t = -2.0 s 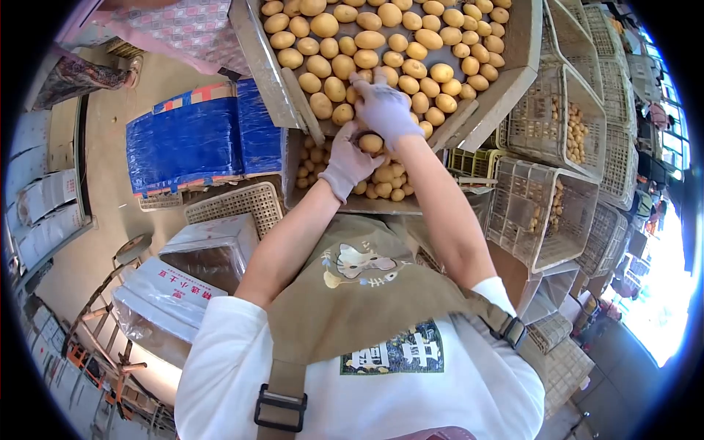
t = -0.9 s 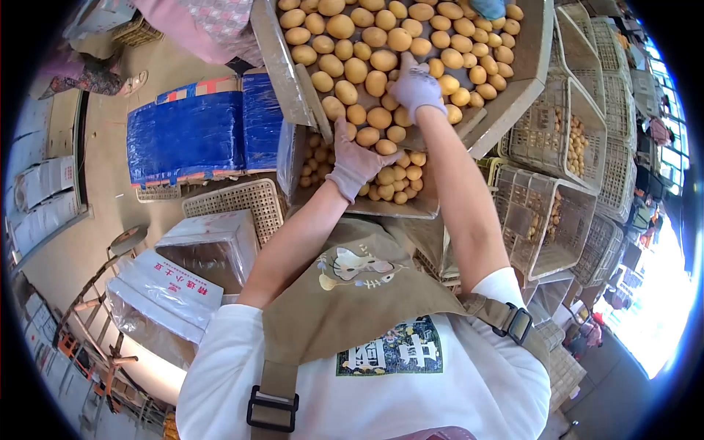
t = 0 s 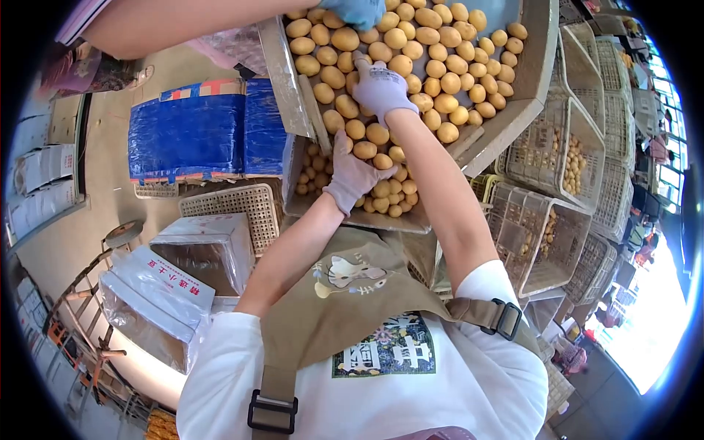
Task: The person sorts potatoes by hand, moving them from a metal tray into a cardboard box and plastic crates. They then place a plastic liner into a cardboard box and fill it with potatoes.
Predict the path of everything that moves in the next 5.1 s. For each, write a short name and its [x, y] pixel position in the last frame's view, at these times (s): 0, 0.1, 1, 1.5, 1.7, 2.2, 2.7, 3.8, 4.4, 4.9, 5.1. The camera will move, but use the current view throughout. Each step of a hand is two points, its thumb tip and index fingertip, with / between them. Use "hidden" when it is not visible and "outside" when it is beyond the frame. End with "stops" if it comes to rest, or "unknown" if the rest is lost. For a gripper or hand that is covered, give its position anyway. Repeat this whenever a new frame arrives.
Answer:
small yellow potato: hidden hidden hidden hidden hidden hidden hidden hidden [426, 80] [580, 246] hidden
left hand: [340, 129]/[376, 127] [356, 142]/[368, 121] [346, 127]/[382, 122] stops
right hand: [360, 78]/[361, 63] [362, 70]/[364, 54] [408, 68]/[410, 38] [397, 44]/[395, 22] [380, 26]/[385, 11] [388, 39]/[393, 19] [415, 117]/[418, 95] [473, 78]/[481, 67] [426, 93]/[425, 75] [534, 188]/[556, 177] [415, 178]/[420, 153]

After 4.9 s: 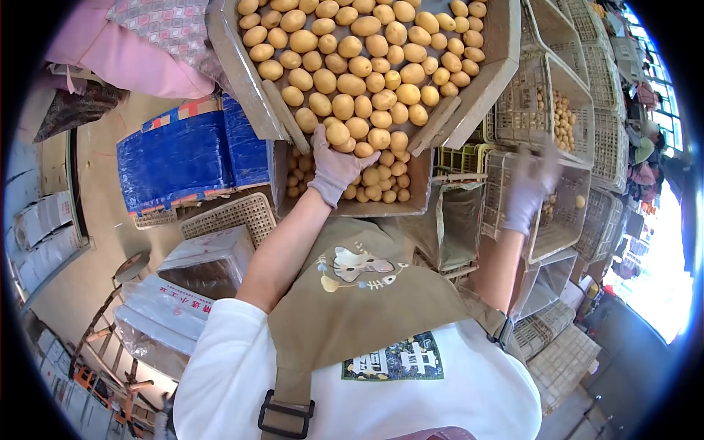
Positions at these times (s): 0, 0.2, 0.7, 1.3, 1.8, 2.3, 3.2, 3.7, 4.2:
left hand: [322, 122]/[356, 112] [318, 123]/[354, 116] [318, 125]/[339, 127] [311, 121]/[357, 119] [310, 122]/[353, 119] [314, 123]/[356, 121] [313, 123]/[351, 120] [318, 122]/[338, 124] [304, 122]/[352, 115]
right hand: [522, 149]/[541, 133] [396, 159]/[396, 134] [389, 118]/[389, 101] [413, 91]/[409, 77] [403, 99]/[403, 86] [373, 94]/[371, 83] [462, 112]/[473, 83] [385, 130]/[379, 109] [345, 127]/[343, 107]

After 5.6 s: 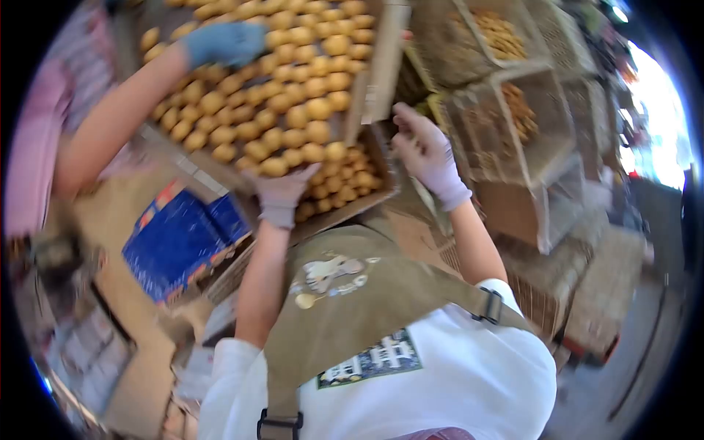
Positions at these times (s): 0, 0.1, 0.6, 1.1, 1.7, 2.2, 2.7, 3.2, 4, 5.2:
round yellow potato: hidden hidden hidden hidden hidden [282, 92] [291, 58] [351, 106] hidden hidden
left hand: [244, 159]/[277, 134] [241, 164]/[276, 140] [239, 167]/[278, 151] [234, 167]/[268, 151] [242, 160]/[271, 143] [238, 163]/[271, 142] [237, 162]/[270, 142] [242, 162]/[263, 140] [284, 173]/[275, 162] [269, 169]/[278, 140]
right hand: [398, 137]/[399, 110] [331, 160]/[318, 133] [299, 145]/[292, 115] [294, 105]/[291, 79] [302, 148]/[290, 126] [274, 105]/[269, 92] [296, 68]/[287, 41] [347, 116]/[346, 85] [294, 123]/[294, 101] [251, 164]/[245, 155]

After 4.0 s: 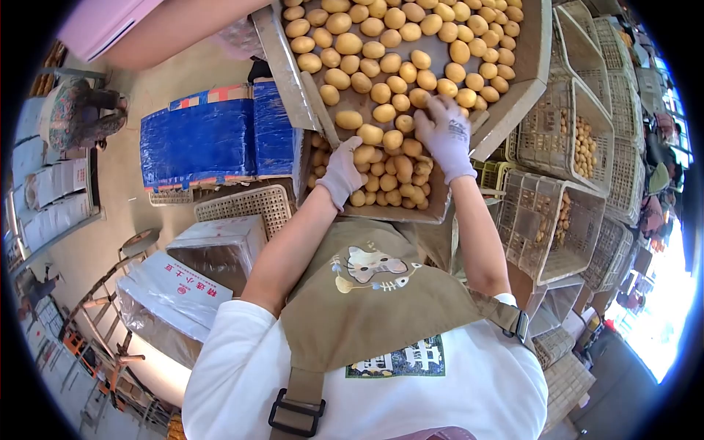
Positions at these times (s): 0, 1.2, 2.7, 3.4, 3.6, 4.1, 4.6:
white cardboard box with clear plastic liner: [171, 307] [171, 307] [171, 307] [188, 342] [218, 346] [267, 361] [261, 345]
left hand: [369, 148]/[362, 132] [356, 136]/[383, 118] [246, 231]/[237, 221] [215, 321]/[212, 318] [236, 356]/[230, 351] [269, 385]/[262, 379] [269, 355]/[262, 349]
right hand: [415, 116]/[424, 98] [350, 122]/[348, 110] [366, 134]/[358, 106] [366, 142]/[359, 113] stops

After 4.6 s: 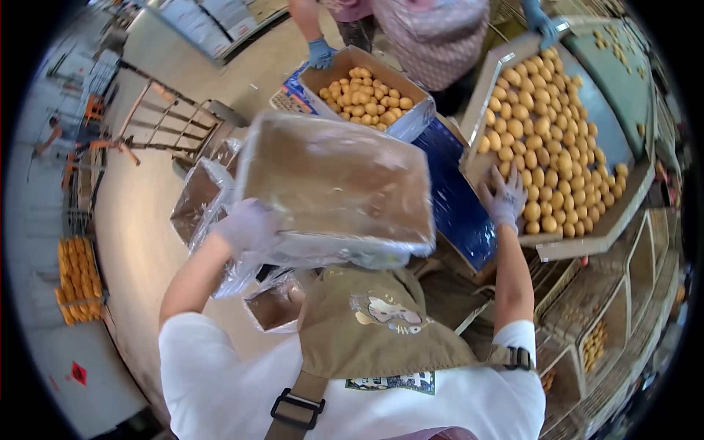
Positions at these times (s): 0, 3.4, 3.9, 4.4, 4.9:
white cardboard box with clear plastic liner: [336, 189] [447, 227] stops
oval yellow potato: hidden hidden [294, 65] [313, 32] [350, 38]
left hand: [281, 235]/[277, 229] [295, 61]/[294, 55] [294, 56]/[293, 62] [301, 27]/[312, 31] [334, 36]/[348, 34]

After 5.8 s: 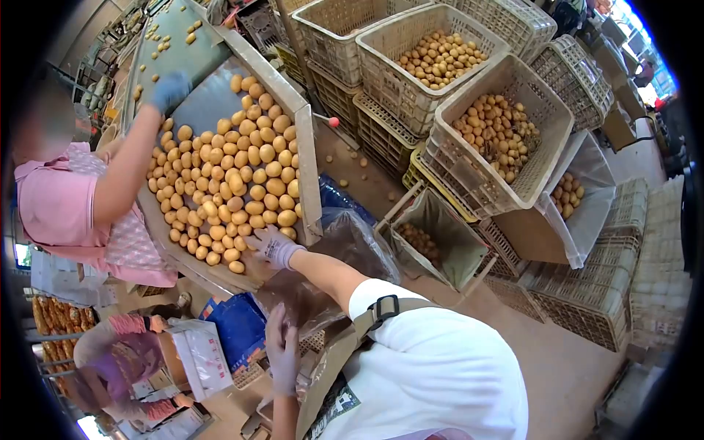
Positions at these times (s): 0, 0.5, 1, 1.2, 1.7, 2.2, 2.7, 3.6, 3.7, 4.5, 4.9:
large oval yellow potato: hidden [193, 232] [193, 232] [193, 232] [226, 243] [211, 261] [210, 277] hidden hidden hidden hidden
left hand: [293, 329]/[283, 309] [258, 278]/[289, 269] [248, 267]/[276, 245] [247, 267]/[275, 244] [250, 271]/[278, 249] [251, 270]/[271, 246] [251, 267]/[273, 244] [255, 267]/[274, 252] [259, 267]/[278, 257] [252, 271]/[270, 254] [248, 273]/[267, 252]
right hand: [268, 266]/[258, 254] [262, 266]/[248, 258] [335, 298]/[333, 284] [271, 275]/[273, 272] [255, 235]/[251, 218] [257, 252]/[251, 228] [259, 263]/[265, 236] [269, 266]/[254, 252] [270, 256]/[261, 243] [263, 245]/[257, 235] [266, 254]/[253, 242]

